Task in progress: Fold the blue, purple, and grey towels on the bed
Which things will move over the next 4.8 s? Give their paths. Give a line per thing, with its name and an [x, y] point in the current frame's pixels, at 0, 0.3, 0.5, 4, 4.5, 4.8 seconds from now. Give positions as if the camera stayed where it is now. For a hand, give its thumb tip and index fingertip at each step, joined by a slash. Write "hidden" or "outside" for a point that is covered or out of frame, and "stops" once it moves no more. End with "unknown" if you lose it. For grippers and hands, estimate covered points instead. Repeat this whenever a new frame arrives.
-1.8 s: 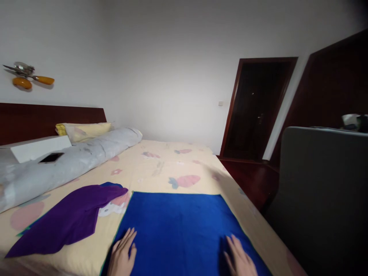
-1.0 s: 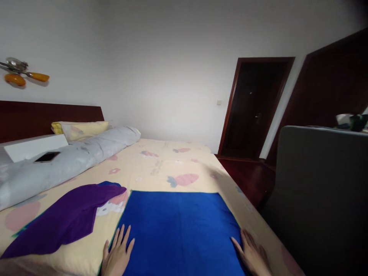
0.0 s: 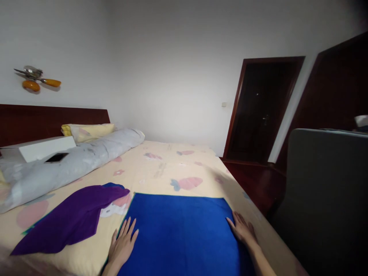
left hand: [137, 233]/[134, 220] [137, 233]/[134, 220] [137, 233]/[134, 220] [185, 198]/[182, 194] unknown
right hand: [228, 218]/[233, 211] [182, 222]/[181, 210] [175, 224]/[174, 213] unknown

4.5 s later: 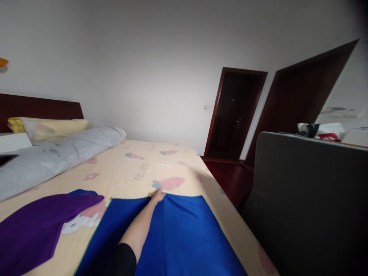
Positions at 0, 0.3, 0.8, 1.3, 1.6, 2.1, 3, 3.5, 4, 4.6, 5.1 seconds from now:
blue towel with green trim: [164, 234] [167, 234] [163, 223] [161, 197] [160, 196] [157, 201] [156, 205] [155, 240] stops

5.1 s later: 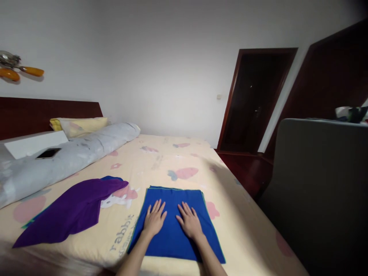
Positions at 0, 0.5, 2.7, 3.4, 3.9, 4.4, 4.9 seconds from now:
left hand: [164, 212]/[164, 202] [167, 202]/[169, 193] [134, 237]/[138, 235] [146, 231]/[155, 218] [145, 239]/[148, 222] [141, 238]/[146, 222] [142, 237]/[146, 222]
right hand: [178, 215]/[179, 205] [171, 208]/[169, 197] [218, 244]/[215, 245] [204, 234]/[203, 225] [204, 246]/[202, 229] [206, 245]/[204, 229] [207, 245]/[205, 228]

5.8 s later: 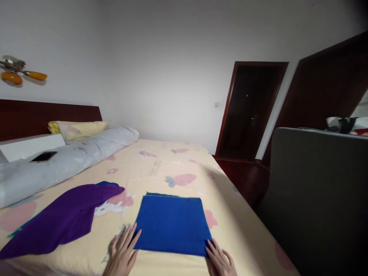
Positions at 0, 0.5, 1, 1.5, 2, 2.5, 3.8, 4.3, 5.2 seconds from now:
left hand: [132, 248]/[140, 231] [127, 245]/[140, 239] [127, 236]/[133, 232] [160, 255]/[166, 234] [131, 247]/[141, 234] [127, 238]/[134, 233] [129, 238]/[140, 229] [128, 227]/[132, 221] [143, 238]/[148, 220]
right hand: [208, 260]/[202, 247] [213, 251]/[206, 248] [212, 239]/[208, 235] [176, 257]/[174, 236] [209, 250]/[204, 238] unknown

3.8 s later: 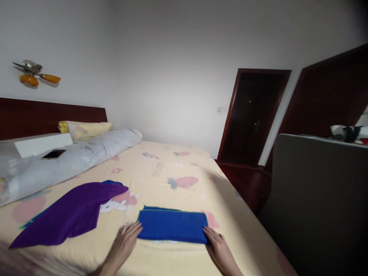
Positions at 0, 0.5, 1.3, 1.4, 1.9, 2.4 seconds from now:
blue towel with green trim: [173, 225] [172, 230] [172, 229] [172, 229] [172, 227] [191, 218]
left hand: [133, 236]/[144, 228] [132, 225]/[136, 220] [146, 237]/[151, 219] [142, 236]/[148, 219] [138, 236]/[145, 219] [171, 257]/[172, 246]
right hand: [211, 244]/[203, 231] [209, 229]/[206, 223] [196, 240]/[194, 224] [200, 240]/[197, 225] [209, 230]/[200, 225] [205, 184]/[198, 179]

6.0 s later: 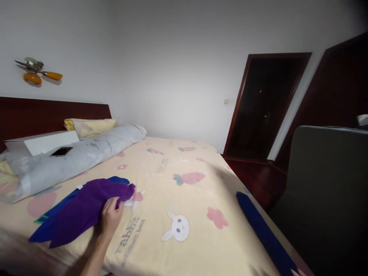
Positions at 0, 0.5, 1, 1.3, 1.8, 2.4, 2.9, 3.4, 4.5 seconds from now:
purple towel: [89, 207] [138, 236] [166, 239] [165, 236] [173, 240] [172, 242] [167, 238] [186, 246] [186, 239]
left hand: [114, 200]/[115, 199] [186, 235]/[190, 230] [138, 207]/[140, 202] [139, 205]/[137, 209] [167, 224]/[166, 227] [165, 221]/[162, 228] [129, 211]/[125, 220] [123, 222]/[125, 222] [141, 194]/[142, 189]

